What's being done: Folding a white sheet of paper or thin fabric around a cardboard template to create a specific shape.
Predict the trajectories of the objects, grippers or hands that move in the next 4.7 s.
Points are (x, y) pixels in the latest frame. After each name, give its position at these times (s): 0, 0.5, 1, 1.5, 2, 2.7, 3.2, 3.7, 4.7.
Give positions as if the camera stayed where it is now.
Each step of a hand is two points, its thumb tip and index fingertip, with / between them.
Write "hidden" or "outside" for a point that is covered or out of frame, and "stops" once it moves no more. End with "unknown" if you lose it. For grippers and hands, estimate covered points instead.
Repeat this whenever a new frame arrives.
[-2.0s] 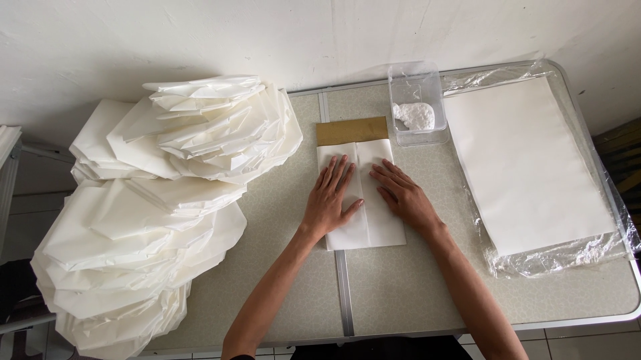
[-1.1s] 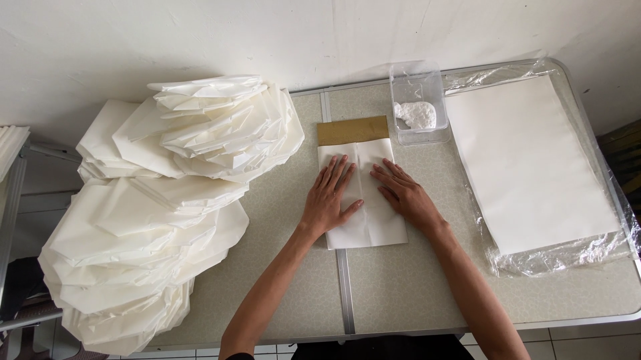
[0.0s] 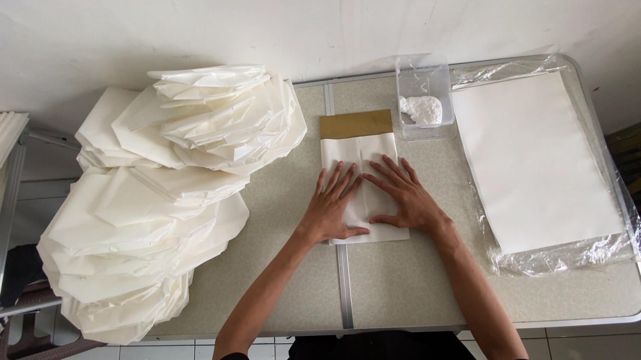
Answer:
left hand: (372, 236)/(363, 177) (374, 178)/(362, 152) (357, 166)/(351, 138) (357, 166)/(353, 138) (355, 166)/(353, 138) (350, 141)/(351, 130) stops
right hand: (367, 224)/(361, 176) (368, 223)/(365, 171) (366, 224)/(366, 170) (366, 225)/(367, 169) (374, 191)/(373, 166) (377, 171)/(369, 148) (373, 167)/(366, 143) stops

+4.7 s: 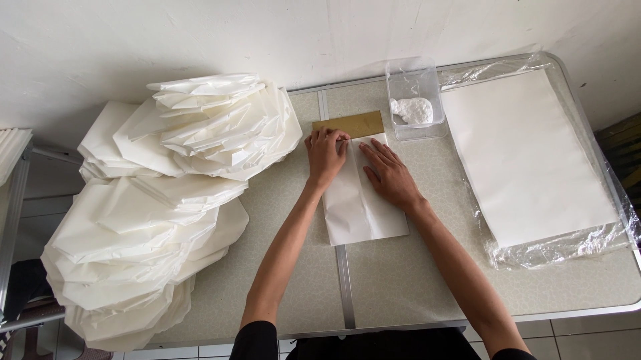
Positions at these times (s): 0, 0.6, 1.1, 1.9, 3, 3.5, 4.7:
left hand: (346, 142)/(346, 138) (360, 164)/(351, 139) (353, 185)/(344, 162) (354, 205)/(345, 178) (344, 211)/(347, 208) (358, 232)/(340, 211) (364, 216)/(344, 211)
right hand: (366, 168)/(359, 146) (355, 172)/(356, 142) (352, 189)/(369, 146) (367, 199)/(369, 168) (374, 204)/(354, 180) (381, 246)/(365, 191) (374, 220)/(373, 184)

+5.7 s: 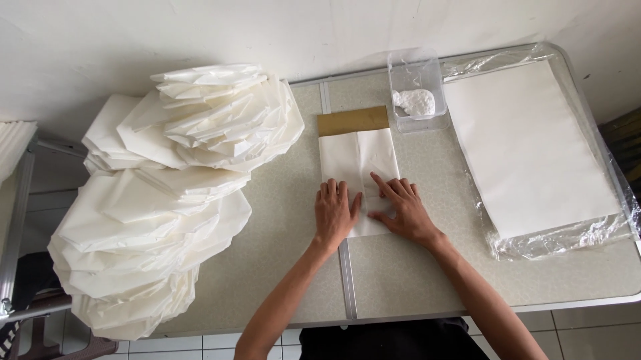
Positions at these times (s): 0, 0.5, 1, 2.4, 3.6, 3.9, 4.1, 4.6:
left hand: (362, 193)/(345, 195) (365, 197)/(343, 196) (350, 191)/(344, 197) (363, 235)/(350, 205) (365, 181)/(366, 182) (365, 181)/(366, 180) (365, 181)/(366, 180) (342, 190)/(344, 185)
right hand: (369, 215)/(372, 177) (367, 220)/(372, 168) (381, 203)/(378, 171) (392, 225)/(365, 188) (361, 210)/(371, 159) (388, 217)/(383, 165) (398, 208)/(387, 170) (396, 200)/(385, 174)

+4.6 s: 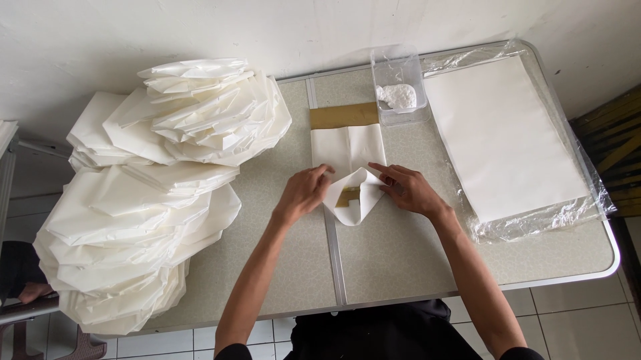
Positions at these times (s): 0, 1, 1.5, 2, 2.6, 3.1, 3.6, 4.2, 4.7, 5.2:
left hand: (330, 179)/(333, 176) (334, 182)/(332, 147) (342, 168)/(330, 138) (356, 157)/(328, 129) (357, 159)/(331, 125) (358, 159)/(325, 126) (359, 160)/(323, 121) (344, 141)/(319, 121) (350, 168)/(325, 124) (345, 162)/(323, 129)
right hand: (382, 189)/(371, 164) (379, 177)/(375, 144) (367, 170)/(372, 141) (355, 159)/(380, 133) (376, 179)/(379, 145) (360, 214)/(373, 174) (343, 197)/(370, 147) (334, 164)/(366, 117) (345, 164)/(364, 128) (346, 212)/(356, 158)

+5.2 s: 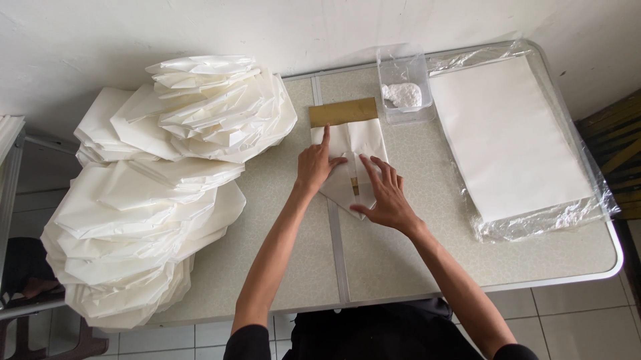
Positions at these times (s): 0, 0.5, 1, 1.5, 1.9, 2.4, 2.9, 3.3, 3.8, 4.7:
left hand: (349, 160)/(328, 127) (337, 181)/(339, 173) (339, 181)/(343, 176) (344, 190)/(345, 183) (345, 188)/(347, 176) (346, 189)/(344, 187) (362, 225)/(357, 223) (361, 210)/(358, 210) (352, 221)/(358, 208) (351, 201)/(351, 184)
right hand: (350, 210)/(361, 156) (370, 181)/(369, 173) (371, 179)/(369, 172) (366, 187)/(368, 179) (367, 184)/(363, 175) (368, 196)/(360, 193) (365, 199)/(360, 194) (365, 207)/(361, 195) (364, 206)/(359, 196) (361, 199)/(360, 195)

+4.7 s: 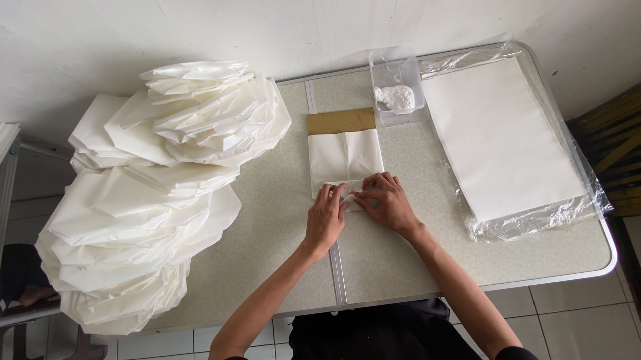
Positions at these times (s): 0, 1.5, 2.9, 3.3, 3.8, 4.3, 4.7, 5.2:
white paper sheet folded into a bag: (347, 170) (346, 170) (346, 165) (354, 161) (341, 167) (345, 157) (342, 158) (353, 152)
brown cardboard template: (342, 121) (342, 121) (339, 110) (354, 94) (293, 136) (289, 135) (289, 133) (260, 111)
left hand: (346, 203)/(346, 186) (338, 204)/(343, 200) (334, 197)/(311, 180) (339, 198)/(318, 180) (282, 164)/(291, 159) (280, 170)/(288, 159) (276, 171)/(286, 162) (210, 123)/(222, 121)
right hand: (356, 200)/(355, 196) (356, 210)/(358, 193) (370, 201)/(388, 166) (378, 197)/(394, 165) (399, 163)/(405, 140) (388, 168)/(373, 180) (380, 175)/(374, 192) (387, 168)/(377, 181)

